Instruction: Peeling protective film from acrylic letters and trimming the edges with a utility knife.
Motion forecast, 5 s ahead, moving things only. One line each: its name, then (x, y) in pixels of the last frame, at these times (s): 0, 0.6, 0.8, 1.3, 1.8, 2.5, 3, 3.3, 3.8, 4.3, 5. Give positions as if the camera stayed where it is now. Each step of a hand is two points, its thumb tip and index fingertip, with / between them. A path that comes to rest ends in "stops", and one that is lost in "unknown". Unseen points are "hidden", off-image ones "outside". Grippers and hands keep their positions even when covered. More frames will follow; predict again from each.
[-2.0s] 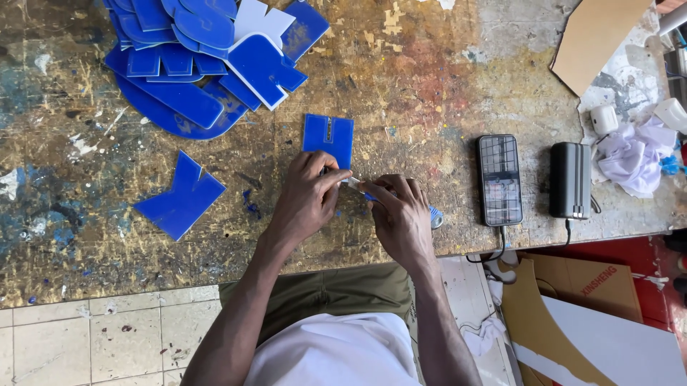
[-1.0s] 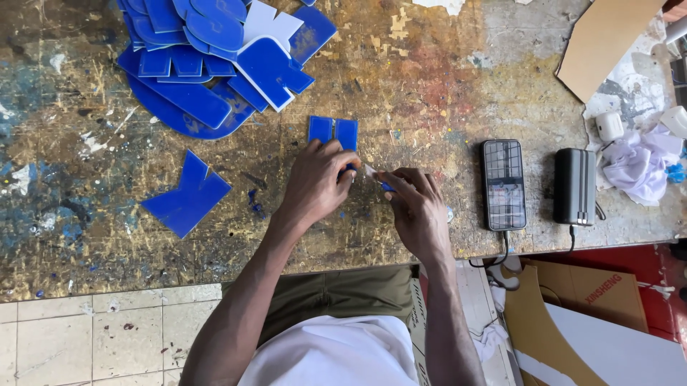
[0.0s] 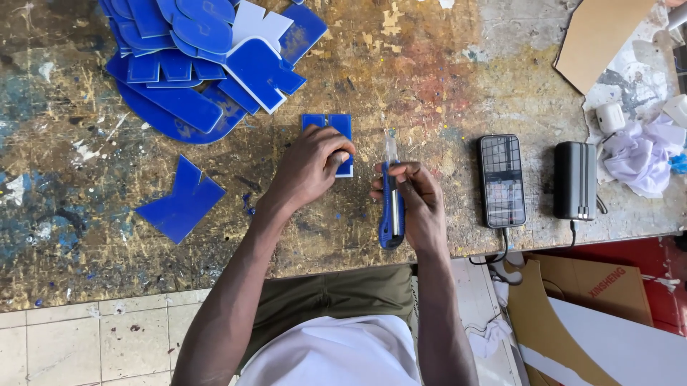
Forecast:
blue utility knife: (391, 202) (403, 189) (387, 191) stops
blue acrylic letter H: (327, 142) (328, 140) (328, 142) (341, 150) stops
long blue acrylic sheet: (599, 38) (599, 38) (599, 38) (599, 38) (599, 38) (602, 20) outside outside (306, 67) (336, 106) (383, 130)
left hand: (346, 156)/(350, 159) (350, 166)/(352, 164) (350, 167)/(355, 160) (415, 124)/(428, 114) (503, 30)/(492, 8) (488, 59)/(488, 46) (460, 91)/(460, 73) (430, 71)/(425, 54) (340, 127)/(328, 99) (338, 161)/(330, 143) (337, 165)/(377, 171)
right hand: (400, 177)/(389, 172) (416, 168)/(408, 145) (394, 169)/(398, 140) (388, 160)/(402, 115) (510, 34)/(541, 2) (529, 67)/(555, 55) (564, 42)/(582, 28) (484, 92)/(501, 57) (373, 180)/(361, 180) (356, 190)/(339, 197) (412, 162)/(406, 167)

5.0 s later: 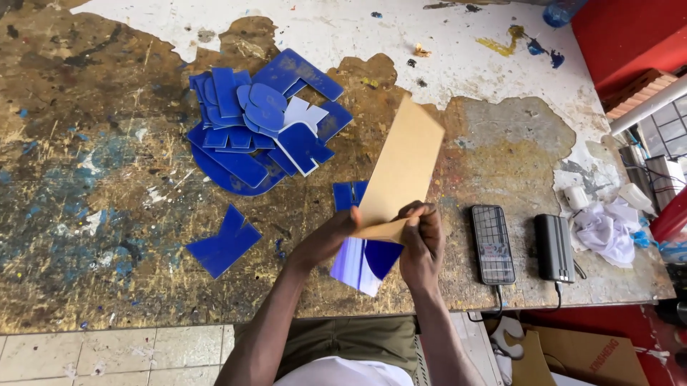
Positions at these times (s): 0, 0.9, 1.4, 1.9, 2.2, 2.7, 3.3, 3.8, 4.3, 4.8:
long blue acrylic sheet: (392, 191) (469, 160) (426, 143) (404, 151) (406, 163) (367, 163) (356, 151) (369, 135) (357, 152) (350, 156)
crumpled brown protective film: (384, 229) (397, 218) (471, 216) (491, 176) (439, 185) (462, 204) (481, 183) (508, 112) stops
left hand: (360, 212)/(388, 221) (376, 214)/(383, 189) (355, 177)/(338, 179) (349, 184)/(331, 187) (350, 195)/(331, 200) (320, 162)/(305, 185) (311, 173)/(310, 186) (346, 175)/(374, 184) (338, 174)/(355, 186) (335, 188)/(352, 200)
right hand: (415, 216)/(411, 219) (422, 214)/(424, 213) (467, 216)/(479, 208) (473, 189)/(466, 169) (396, 167)/(420, 161) (431, 201)/(438, 200) (456, 176)/(445, 161) (350, 231)/(347, 227) (348, 244)/(344, 246) (347, 249)/(342, 249)

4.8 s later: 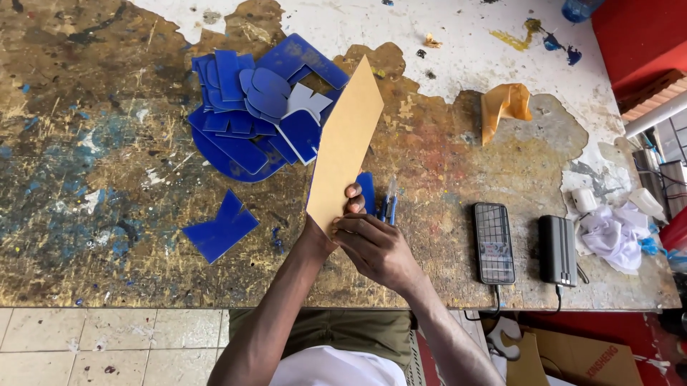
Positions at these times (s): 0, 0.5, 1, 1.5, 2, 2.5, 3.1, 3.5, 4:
long blue acrylic sheet: (345, 145) (347, 146) (344, 145) (344, 144) (346, 144) (346, 145) (346, 144) (353, 149) (377, 141)
left hand: (332, 178)/(348, 192) (332, 171)/(348, 186) (329, 172)/(346, 184) (330, 175)/(346, 187) (336, 184)/(350, 195) (333, 174)/(348, 187) (340, 181)/(354, 190) (346, 176)/(362, 164) (334, 146)/(362, 138)
right hand: (338, 241)/(333, 240) (338, 243)/(335, 241) (339, 244)/(333, 244) (338, 244)/(333, 244) (339, 245)/(334, 243) (339, 236)/(337, 237) (339, 239)/(338, 242) (354, 241)/(345, 241) (328, 236)/(331, 230)

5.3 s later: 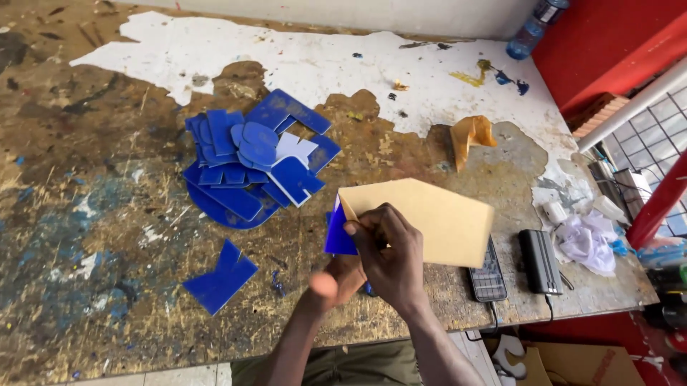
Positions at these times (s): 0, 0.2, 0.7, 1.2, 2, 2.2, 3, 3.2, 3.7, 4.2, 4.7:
long blue acrylic sheet: (410, 222) (393, 217) (386, 231) (332, 215) (275, 218) (267, 216) (257, 190) (226, 222) (263, 220) (199, 205) (297, 204)
long brown protective film: (350, 210) (345, 208) (359, 222) (357, 216) (385, 225) (395, 219) (378, 190) (354, 203) (383, 213) (382, 197) (431, 130)
left hand: (310, 247)/(381, 214) (329, 230)/(357, 208) (344, 207)/(344, 211) (287, 169)/(264, 167) (162, 178)/(136, 195) (144, 181)/(119, 199) (220, 195)/(199, 185) (318, 215)/(303, 202) (340, 245)/(305, 223) (272, 261)/(269, 241) (345, 265)/(344, 229)
right hand: (349, 224)/(360, 227) (345, 219)/(351, 228) (364, 225)/(364, 235) (398, 231)/(392, 234) (471, 240)/(462, 238) (487, 231)/(478, 227) (379, 212)/(378, 206) (368, 218)/(351, 211) (404, 223)/(394, 227) (398, 217)/(393, 223) (384, 257)/(359, 219)

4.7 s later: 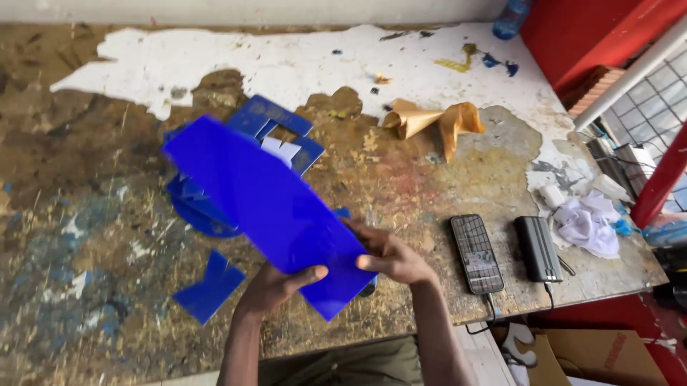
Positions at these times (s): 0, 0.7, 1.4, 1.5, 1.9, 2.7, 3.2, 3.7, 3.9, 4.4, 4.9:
blue utility knife: (368, 287) (368, 287) (417, 267) (396, 274) (377, 258) (372, 246) (354, 280) (390, 232) (408, 238) stops
long blue acrylic sheet: (270, 212) (310, 195) (342, 252) (344, 250) (321, 246) (323, 253) (318, 262) (283, 269) (300, 266) (311, 270) (303, 276)
left hand: (323, 270)/(324, 232) (304, 232)/(300, 203) (316, 243)/(322, 251) (320, 239)/(325, 247) (281, 233)/(298, 215) (354, 257)/(344, 234) (321, 251)/(307, 216) (267, 250)/(303, 226) (275, 255)/(315, 234) (317, 274)/(315, 228) (300, 273)/(324, 226)
right hand: (361, 259)/(338, 220) (340, 285)/(338, 252) (420, 261)/(406, 239) (392, 276)/(396, 244) (364, 274)/(378, 244) (365, 257)/(371, 232) (342, 288)/(345, 249) (381, 245)/(389, 219) (370, 232)/(369, 215) (320, 219)/(315, 218) (348, 215)/(344, 214)

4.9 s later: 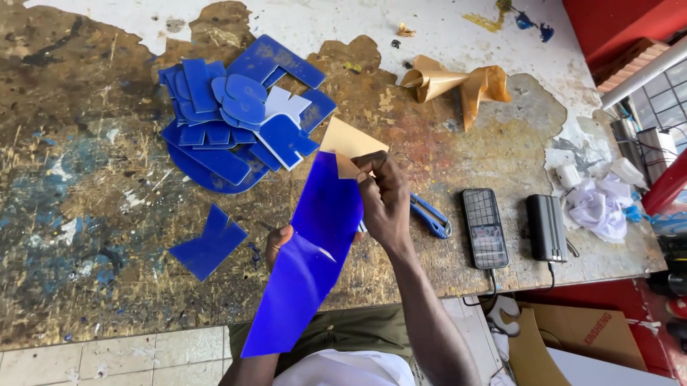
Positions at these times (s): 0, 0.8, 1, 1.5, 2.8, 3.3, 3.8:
blue acrylic letter H: (357, 208) (357, 208) (357, 208) (357, 208) (347, 202) (379, 199) (379, 199)
long blue acrylic sheet: (311, 236) (298, 222) (294, 209) (281, 190) (285, 190) (341, 204) (342, 206)
small strip of brown film: (348, 166) (400, 164) (442, 159) (503, 110) (442, 106) stops
left hand: (311, 233)/(336, 186) (291, 196)/(330, 182) (282, 185)/(326, 170) (255, 173)/(304, 162) (286, 174)/(277, 142) (375, 192)/(362, 173) (365, 195)/(357, 179)
right hand: (364, 176)/(359, 175) (424, 174)/(426, 176) (466, 176)/(472, 176) (479, 145)/(495, 121) (341, 226)/(344, 191) (365, 236)/(367, 221) (364, 244)/(368, 229)

